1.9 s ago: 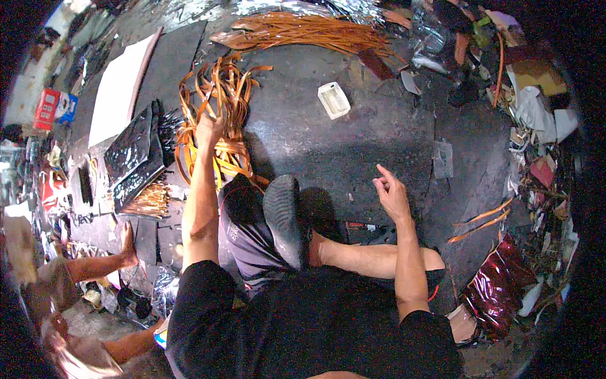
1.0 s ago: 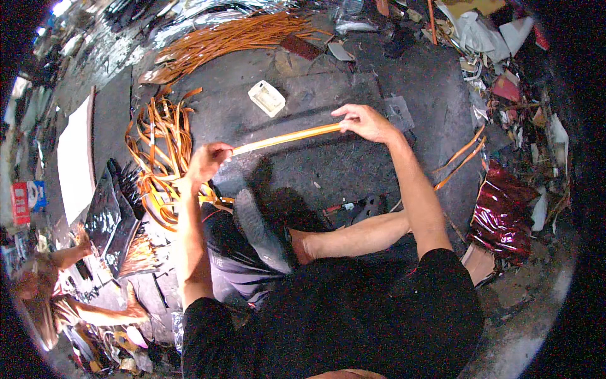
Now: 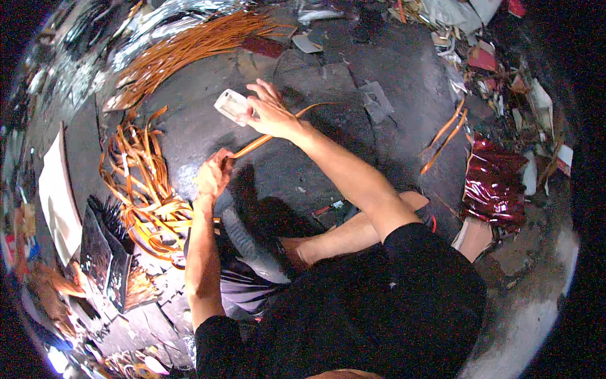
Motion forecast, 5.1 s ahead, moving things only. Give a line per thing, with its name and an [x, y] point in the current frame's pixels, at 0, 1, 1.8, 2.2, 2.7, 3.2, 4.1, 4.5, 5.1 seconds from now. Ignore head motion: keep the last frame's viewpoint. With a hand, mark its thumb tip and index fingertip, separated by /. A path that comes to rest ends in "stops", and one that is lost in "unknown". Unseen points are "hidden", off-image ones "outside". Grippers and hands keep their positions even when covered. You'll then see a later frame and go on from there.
orange strip: [268, 136] [278, 131] [280, 125] [270, 130] [260, 137] [293, 128] [449, 108] [436, 118] [436, 118]
left hand: [230, 161]/[231, 157] [226, 167]/[228, 163] [236, 155]/[238, 148] [206, 166]/[209, 164] [209, 167]/[211, 158] [236, 166]/[238, 163] [435, 118]/[432, 116] [378, 99]/[372, 98] [148, 172]/[138, 177]
right hand: [243, 120]/[253, 109] [245, 145]/[248, 125] [299, 118]/[298, 101] [254, 164]/[245, 142] [214, 189]/[199, 188] [335, 170]/[330, 153] [303, 160]/[305, 148] [313, 154]/[311, 139] [327, 162]/[325, 145]

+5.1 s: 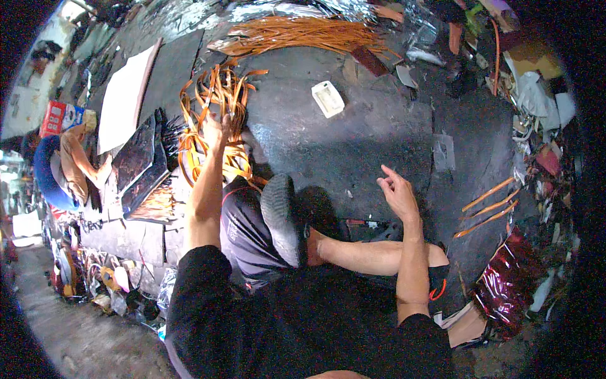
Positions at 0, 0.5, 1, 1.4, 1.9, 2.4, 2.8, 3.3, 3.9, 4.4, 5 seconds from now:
orange strip: hidden [233, 117] [341, 137] [337, 139] [342, 136] [354, 136] [345, 135] [344, 137] [353, 133] [334, 137] [390, 146]
left hand: [224, 115]/[213, 114] [239, 103]/[241, 98] [285, 136]/[286, 138] [295, 145]/[299, 141] [292, 141]/[305, 135] [292, 142]/[302, 138] [295, 138]/[298, 137] [318, 141]/[323, 138] [317, 138]/[322, 133] [268, 130]/[273, 124] [339, 133]/[345, 128]
right hand: [381, 181]/[385, 166] [307, 141]/[306, 115] [393, 138]/[390, 125] [329, 123]/[337, 101] [337, 110]/[344, 108] [393, 155]/[399, 139] [318, 145]/[321, 131] [322, 119]/[333, 102] [362, 152]/[368, 134] [284, 158]/[273, 138] [384, 191]/[387, 175]

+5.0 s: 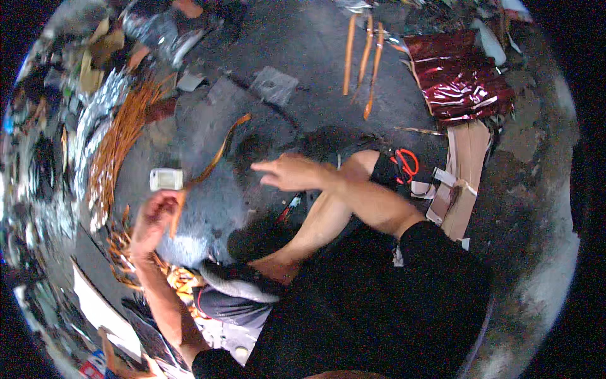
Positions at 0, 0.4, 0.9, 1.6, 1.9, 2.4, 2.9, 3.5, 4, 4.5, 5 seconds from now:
orange strip: [213, 163] outside [335, 38] stops
orange strip: hidden hidden hidden hidden hidden hidden [176, 230] [209, 181] [204, 180] [213, 174] [213, 177]
left hand: [175, 211]/[178, 198] outside [307, 59]/[302, 62] [134, 269]/[133, 268] [147, 251]/[147, 254] [113, 254]/[113, 252] [162, 251]/[165, 251] [202, 194]/[202, 192] [200, 194]/[198, 187] [193, 199]/[195, 188] [196, 209]/[198, 204]
right hand: [263, 182]/[252, 167] [249, 175]/[242, 151] [239, 179]/[231, 166] [258, 173]/[249, 154] [261, 168]/[251, 153] [238, 189]/[228, 180] [187, 214]/[173, 211] [187, 186]/[173, 165] [173, 186]/[173, 173] [257, 132]/[249, 116] [236, 170]/[224, 158]

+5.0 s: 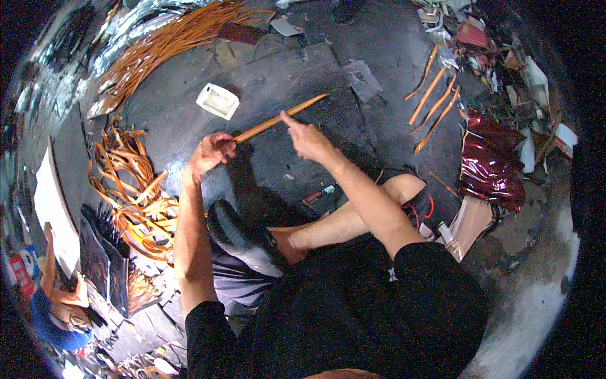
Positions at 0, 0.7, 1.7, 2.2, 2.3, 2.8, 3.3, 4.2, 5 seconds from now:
orange strip: [265, 125] [248, 129] [233, 134] [237, 129] [247, 123] [222, 120] [407, 28] [415, 62] [415, 62]
left hand: [231, 147]/[234, 142] [235, 141]/[237, 139] [190, 163]/[189, 162] [203, 153]/[200, 148] [207, 156]/[203, 150] [190, 163]/[188, 158] outside [360, 69]/[358, 51] [136, 182]/[132, 182]
right hand: [290, 131]/[284, 113] [220, 124]/[218, 96] [235, 161]/[219, 138] [249, 171]/[237, 156] [289, 156]/[280, 139] [289, 152]/[285, 132] [283, 149]/[282, 131] [265, 148]/[260, 136] [299, 141]/[295, 118]

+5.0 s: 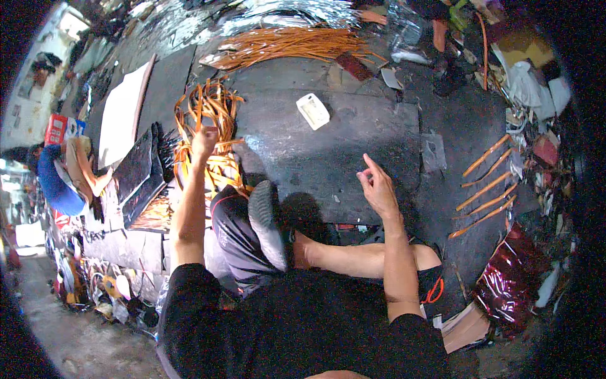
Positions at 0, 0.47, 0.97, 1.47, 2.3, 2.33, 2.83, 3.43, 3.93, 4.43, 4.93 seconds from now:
orange strip: hidden hidden [286, 138] [347, 138] [328, 149] [328, 149] [331, 144] [341, 140] [315, 144] [313, 144] [324, 137]
left hand: [216, 131]/[213, 129] [212, 127]/[213, 125] [273, 144]/[276, 142] [301, 147]/[301, 148] [308, 153]/[315, 147] [307, 153]/[314, 147] [299, 146]/[313, 141] [298, 144]/[308, 141] [260, 143]/[261, 145] [259, 137]/[266, 133] [267, 145]/[267, 145]
right hand: [361, 174]/[367, 154] [348, 176]/[350, 158] [293, 135]/[300, 114] [394, 126]/[401, 119] [308, 134]/[315, 107] [307, 133]/[314, 106] [336, 123]/[343, 116] [387, 156]/[391, 139] [299, 166]/[298, 142] [258, 159]/[249, 152] [373, 187]/[375, 174]

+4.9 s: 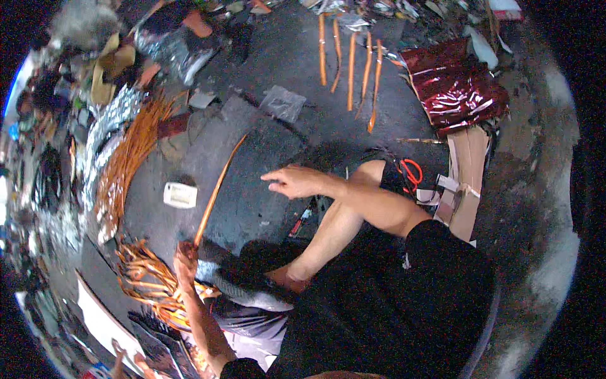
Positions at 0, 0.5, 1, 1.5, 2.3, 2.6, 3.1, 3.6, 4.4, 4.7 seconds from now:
orange strip: [214, 194] [217, 120] outside [309, 44] stops
orange strip: hidden hidden hidden hidden hidden hidden [187, 260] [215, 203] stops
left hand: [192, 246]/[193, 246] [178, 130]/[180, 129] outside [289, 74]/[280, 78] [157, 250]/[158, 259] [126, 277]/[125, 278] [176, 273]/[179, 273] [211, 214]/[211, 207] [207, 221]/[209, 202] [208, 222]/[211, 205]
right hand: [272, 188]/[264, 178] [249, 201]/[242, 189] [246, 185]/[243, 173] [250, 200]/[246, 197] [266, 186]/[259, 176] [251, 203]/[240, 197] [194, 250]/[179, 246] [227, 160]/[218, 146] [228, 157]/[225, 150] [260, 156]/[252, 141]

